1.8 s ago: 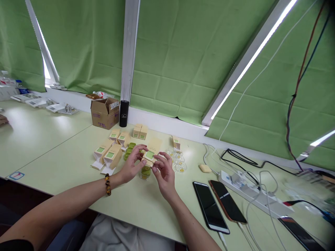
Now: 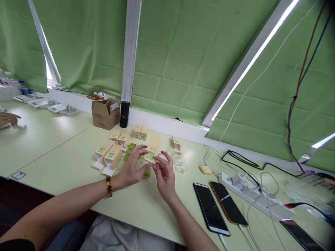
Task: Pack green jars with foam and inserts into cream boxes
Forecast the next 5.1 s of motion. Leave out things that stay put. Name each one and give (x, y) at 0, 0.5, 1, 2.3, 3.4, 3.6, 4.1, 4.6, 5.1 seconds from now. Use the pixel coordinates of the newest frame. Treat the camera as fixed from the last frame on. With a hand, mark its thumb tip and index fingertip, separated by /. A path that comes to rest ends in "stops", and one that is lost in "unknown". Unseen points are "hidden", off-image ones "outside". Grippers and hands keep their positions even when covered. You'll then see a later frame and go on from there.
cream box with green label: (150, 156) (146, 146) (139, 144) (152, 169) (150, 174) stops
green jar with clear cover: (147, 173) (147, 173) (147, 173) (171, 158) (157, 163) (155, 163) (153, 167) (149, 170) (150, 171)
left hand: (149, 164)/(149, 153) (146, 157)/(145, 149) (142, 150)/(138, 143) (148, 175)/(151, 162) (148, 167)/(153, 161) (144, 166)/(151, 157) stops
right hand: (156, 165)/(154, 158) (150, 175)/(146, 162) (153, 171)/(151, 164) (171, 163)/(179, 154) (159, 169)/(164, 160) (159, 169)/(164, 160) (155, 172)/(155, 164) (154, 169)/(151, 170) (152, 169)/(149, 170)

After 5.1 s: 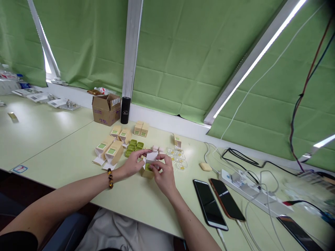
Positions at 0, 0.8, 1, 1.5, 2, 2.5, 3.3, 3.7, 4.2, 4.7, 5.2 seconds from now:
left hand: (144, 163)/(152, 152) (148, 161)/(148, 155) (148, 162)/(148, 153) (146, 163)/(148, 159) (145, 164)/(147, 162) (145, 166)/(147, 166) (144, 168)/(145, 169) (145, 169)/(143, 172) (145, 159)/(146, 161) (144, 155)/(141, 161) (144, 156)/(143, 160)
right hand: (152, 165)/(150, 167) (156, 162)/(160, 155) (155, 162)/(159, 155) (153, 164)/(156, 156) (155, 168)/(155, 165) (154, 168)/(153, 168) (154, 171)/(153, 173) (154, 173)/(152, 175) (155, 174)/(154, 168) (160, 170)/(158, 163) (164, 165)/(163, 158)

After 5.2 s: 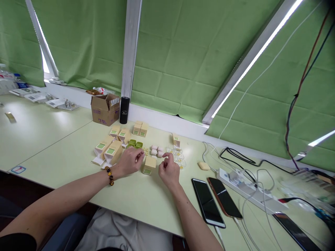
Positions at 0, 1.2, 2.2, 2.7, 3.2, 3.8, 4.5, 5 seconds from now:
cream box with green label: (149, 165) (155, 131) (152, 133) (151, 130) stops
green jar base: (128, 153) (128, 153) (128, 153) (128, 153) (128, 153) (128, 153) (142, 156) (155, 158)
left hand: (143, 155)/(142, 159) (152, 133)/(158, 126) (156, 144)/(157, 138) (156, 141)/(157, 132) (160, 140)/(161, 131) (125, 142)/(128, 144) (134, 153)/(133, 158) (150, 161)/(151, 164)
right hand: (163, 164)/(162, 157) (158, 168)/(155, 161) (155, 170)/(152, 162) (154, 171)/(151, 162) (153, 171)/(150, 163) (149, 170)/(148, 169) (151, 166)/(150, 160) (153, 164)/(159, 153)

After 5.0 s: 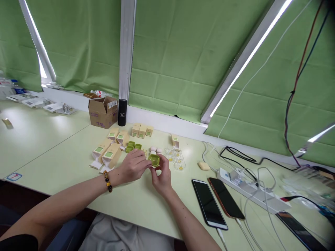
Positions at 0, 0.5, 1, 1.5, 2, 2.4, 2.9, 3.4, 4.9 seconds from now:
green jar base: (154, 160) (152, 161) (150, 161) (139, 144) (139, 145) (139, 146) (145, 152) (149, 160) (150, 164)
left hand: (149, 163)/(150, 166) (149, 160)/(146, 163) (146, 161)/(151, 151) (141, 149)/(142, 140) (137, 146)/(139, 145) (137, 147)/(139, 147) (143, 154)/(147, 154) (147, 162)/(153, 158) (151, 167)/(156, 163)
right hand: (152, 166)/(158, 155) (154, 166)/(156, 156) (150, 165)/(152, 156) (150, 167)/(146, 161) (142, 171)/(138, 163) (144, 172)/(138, 171) (156, 161)/(154, 159) (154, 164)/(153, 162) (154, 165)/(151, 165)

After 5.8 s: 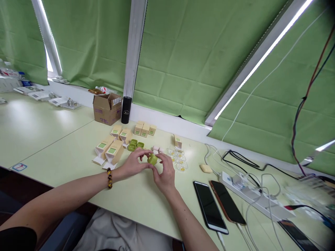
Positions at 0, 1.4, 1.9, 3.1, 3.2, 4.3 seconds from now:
left hand: (154, 166)/(153, 153) (149, 157)/(147, 159) (148, 156)/(147, 159) (148, 159)/(150, 150) (149, 162)/(153, 150) (151, 164)/(155, 153)
right hand: (154, 164)/(156, 155) (154, 164)/(155, 156) (154, 164)/(156, 155) (158, 163)/(159, 152) (157, 164)/(158, 153) (156, 166)/(150, 159)

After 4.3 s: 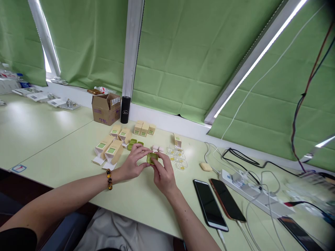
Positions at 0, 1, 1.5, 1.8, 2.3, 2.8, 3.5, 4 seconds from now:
green jar base: (152, 159) (153, 158) (150, 156) (149, 160) (153, 158) (147, 149) (145, 148) (144, 148)
white foam egg: hidden hidden hidden hidden hidden (154, 159) (156, 158) (159, 153)
left hand: (151, 163)/(154, 152) (151, 163)/(154, 152) (149, 154)/(147, 161) (148, 152)/(145, 167) (148, 163)/(152, 150) (148, 154)/(147, 145) (146, 150)/(146, 143) (146, 150)/(146, 142)
right hand: (155, 165)/(150, 158) (155, 165)/(151, 158) (153, 166)/(155, 153) (152, 165)/(153, 154) (156, 161)/(156, 153) (161, 160)/(159, 155) (157, 161)/(155, 154) (160, 157)/(161, 150)

